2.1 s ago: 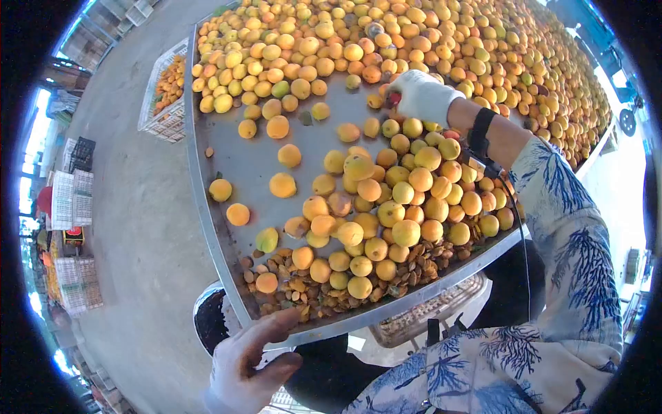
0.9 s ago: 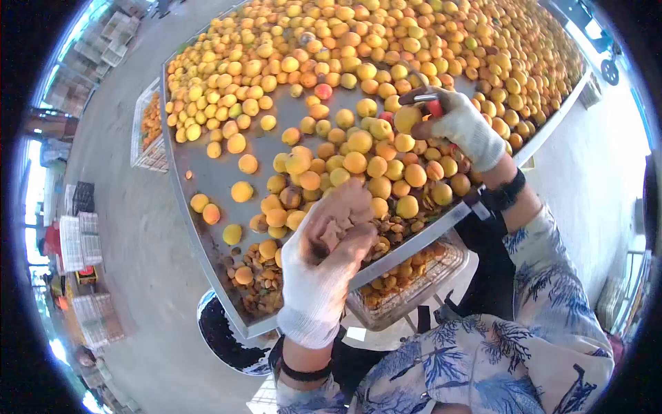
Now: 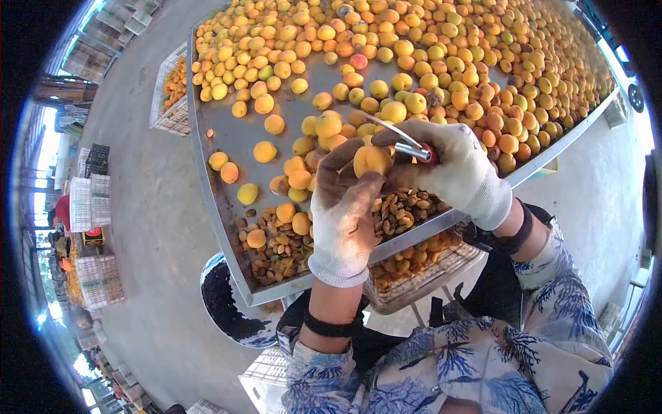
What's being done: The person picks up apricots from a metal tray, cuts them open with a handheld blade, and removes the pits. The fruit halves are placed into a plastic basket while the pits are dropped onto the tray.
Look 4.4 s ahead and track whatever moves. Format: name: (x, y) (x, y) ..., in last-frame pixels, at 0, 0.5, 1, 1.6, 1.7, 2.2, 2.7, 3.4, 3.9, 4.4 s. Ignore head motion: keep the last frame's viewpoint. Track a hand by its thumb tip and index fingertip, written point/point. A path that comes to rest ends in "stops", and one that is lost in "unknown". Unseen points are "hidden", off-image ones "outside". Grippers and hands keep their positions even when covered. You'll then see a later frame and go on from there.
red-handled curved knife: (414, 149) (410, 134) (419, 160) (433, 200) (433, 202) (428, 209) (405, 176) (385, 179) (396, 187) (410, 239)
orange-yellow apricot: (371, 162) (376, 156) (371, 184) (386, 219) (387, 222) (388, 216) (379, 167) (369, 171) (374, 178) (384, 235)
left hand: (364, 176)/(357, 145) (408, 176)/(370, 135) (388, 197)/(370, 162) (397, 241)/(394, 215) (398, 241)/(395, 223) (403, 231)/(405, 203) (374, 167)/(379, 150) (369, 158)/(371, 154) (392, 164)/(387, 160) (367, 227)/(372, 196)
right hand: (395, 179)/(387, 138) (395, 157)/(393, 157) (420, 165)/(418, 164) (427, 215)/(426, 197) (426, 217)/(425, 199) (418, 223)/(419, 213) (407, 195)/(397, 198) (380, 203)/(382, 182) (397, 204)/(389, 180) (409, 253)/(413, 228)

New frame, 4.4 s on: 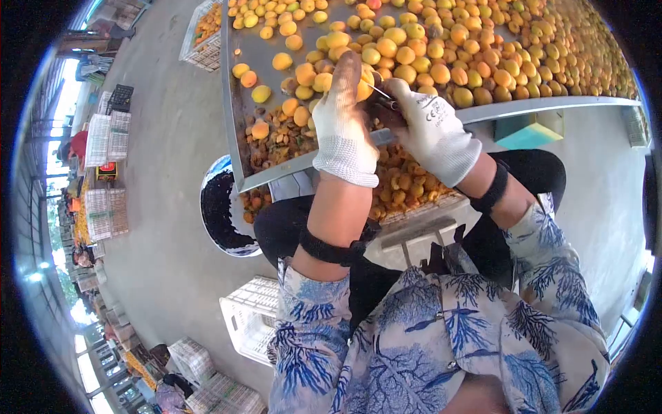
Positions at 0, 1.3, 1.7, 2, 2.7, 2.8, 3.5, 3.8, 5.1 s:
red-handled curved knife: (387, 99) (406, 63) (430, 67) (470, 42) (492, 52) (491, 51) (453, 26) (433, 52) (432, 50)
orange-yellow apricot: (360, 85) (389, 82) (413, 90) (407, 96) (417, 93) (417, 89) (391, 84) (350, 75) (332, 57)
left hand: (341, 62)/(354, 58) (383, 92)/(389, 84) (423, 118)/(415, 88) (415, 105)/(412, 85) (426, 103)/(427, 94) (425, 97)/(427, 92) (386, 74)/(398, 69) (358, 78)/(358, 68) (331, 61)/(324, 52)
right hand: (386, 115)/(389, 88) (401, 78)/(398, 73) (427, 80)/(415, 82) (445, 46)/(443, 57) (452, 46)/(439, 54) (452, 38)/(445, 62) (421, 8)/(408, 39) (388, 62)/(390, 60) (379, 43)/(378, 42)

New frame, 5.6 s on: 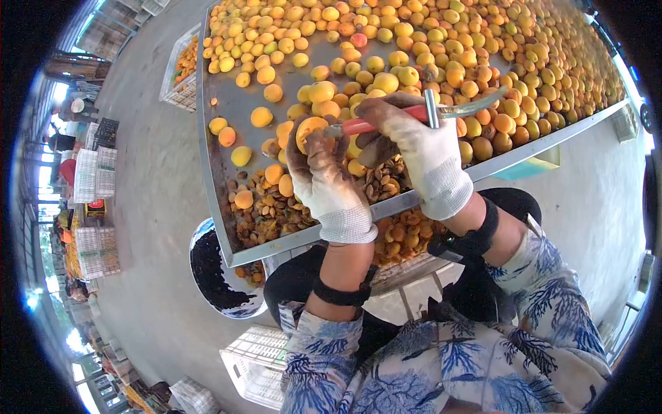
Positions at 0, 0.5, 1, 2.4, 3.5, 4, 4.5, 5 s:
red-handled curved knife: (430, 110) (432, 119) (423, 127) (448, 84) (435, 114) (421, 126) (423, 99) (427, 110)
orange-yellow apricot: (312, 135) (327, 138) (320, 147) (339, 157) (337, 151) (341, 156) (341, 147) (354, 166)
left hand: (305, 140)/(299, 127) (342, 138)/(317, 127) (290, 145)/(314, 133) (318, 148)/(339, 144) (306, 148)/(331, 140) (313, 146)/(330, 139) (319, 138)/(336, 135) (376, 172)/(368, 181)
right hand: (375, 107)/(367, 106) (363, 119)/(356, 124) (375, 115)/(354, 130) (420, 65)/(376, 101) (370, 122)/(363, 130) (376, 118)/(364, 132) (372, 104)/(360, 116) (377, 160)/(367, 153)

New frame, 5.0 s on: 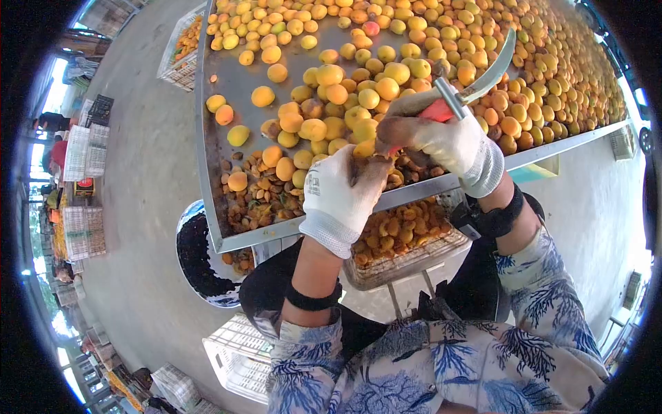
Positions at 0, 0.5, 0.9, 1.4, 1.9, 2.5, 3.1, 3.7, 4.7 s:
red-handled curved knife: (450, 99) (479, 93) (460, 94) (400, 118) (381, 148) (424, 143) (375, 116) (386, 105) (405, 183)
orange-yellow apricot: (365, 151) (391, 153) (386, 145) (380, 135) (368, 156) (413, 185) hidden hidden hidden
greenish-yellow apricot: (365, 130) (365, 130) (365, 130) (365, 130) (365, 130) (365, 130) (365, 128) (329, 149) (337, 182)
left hand: (389, 159)/(377, 168) (382, 153)/(386, 153) (391, 157)/(382, 142) (376, 137)/(380, 130) (370, 169)/(379, 151) (362, 177)/(374, 163) (328, 159)/(326, 138) (355, 174)/(328, 124) (353, 205)/(337, 161)
right hand: (393, 146)/(383, 137) (427, 79)/(402, 95) (409, 94)/(388, 95) (393, 158)/(390, 132) (388, 164)/(389, 151) (418, 173)/(432, 173) (376, 132)/(384, 119) (384, 120)/(372, 125) (407, 198)/(410, 181)

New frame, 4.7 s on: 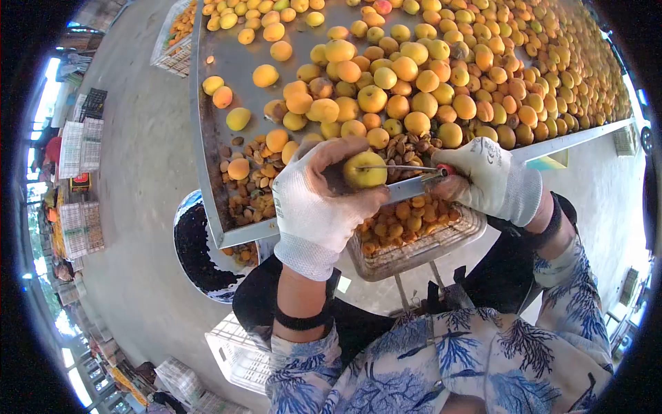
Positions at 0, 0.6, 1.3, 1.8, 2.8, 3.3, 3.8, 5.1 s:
red-handled curved knife: (432, 172) (435, 168) (416, 156) (414, 144) hidden hidden hidden (383, 136)
greenish-yellow apricot: (365, 171) (409, 158) (420, 141) (399, 118) hidden hidden hidden (381, 120)
left hand: (376, 197)/(358, 146) (403, 182)/(391, 128) (392, 113)/(395, 120) (373, 99)/(366, 99) (354, 155)/(338, 127) unknown
right hand: (436, 189)/(437, 170) (429, 194)/(429, 176) (412, 176)/(398, 190) (410, 161)/(406, 166) (409, 191)/(400, 187) unknown

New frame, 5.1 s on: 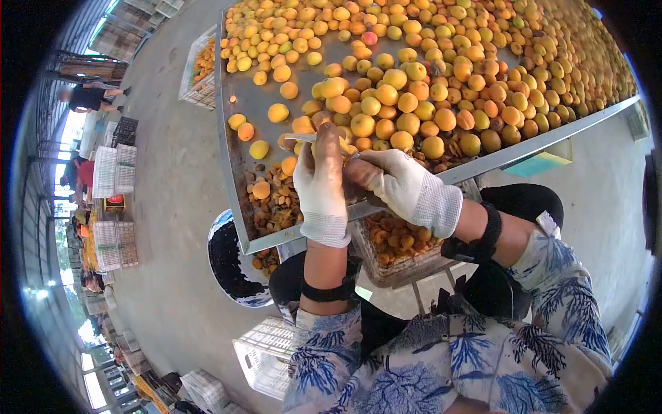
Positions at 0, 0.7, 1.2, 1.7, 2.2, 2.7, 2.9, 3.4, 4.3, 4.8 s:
red-handled curved knife: (350, 156) (352, 166) (347, 167) (375, 122) (394, 106) (449, 112) (486, 85) (450, 88) (431, 79) (418, 63)
greenish-yellow apricot: (337, 146) (325, 152) (334, 155) (350, 162) (370, 195) (348, 185) (384, 186) (396, 190) (385, 162) (384, 155)
left hand: (321, 129)/(331, 129) (296, 133)/(318, 129) (327, 139)/(329, 135) (327, 147)/(343, 140) (374, 179)/(382, 157) (326, 168)/(363, 148) (358, 163)/(387, 142) (377, 153)/(377, 136) (357, 129)/(372, 121) (351, 120)/(363, 113)
right hand: (348, 168)/(350, 177) (360, 186)/(366, 166) (345, 177)/(344, 198) (368, 155)/(367, 135) (399, 129)/(396, 144) (433, 130)/(426, 145) (467, 68)/(466, 135) (427, 75)/(426, 132) (403, 67)/(410, 100) (388, 60)/(396, 90)

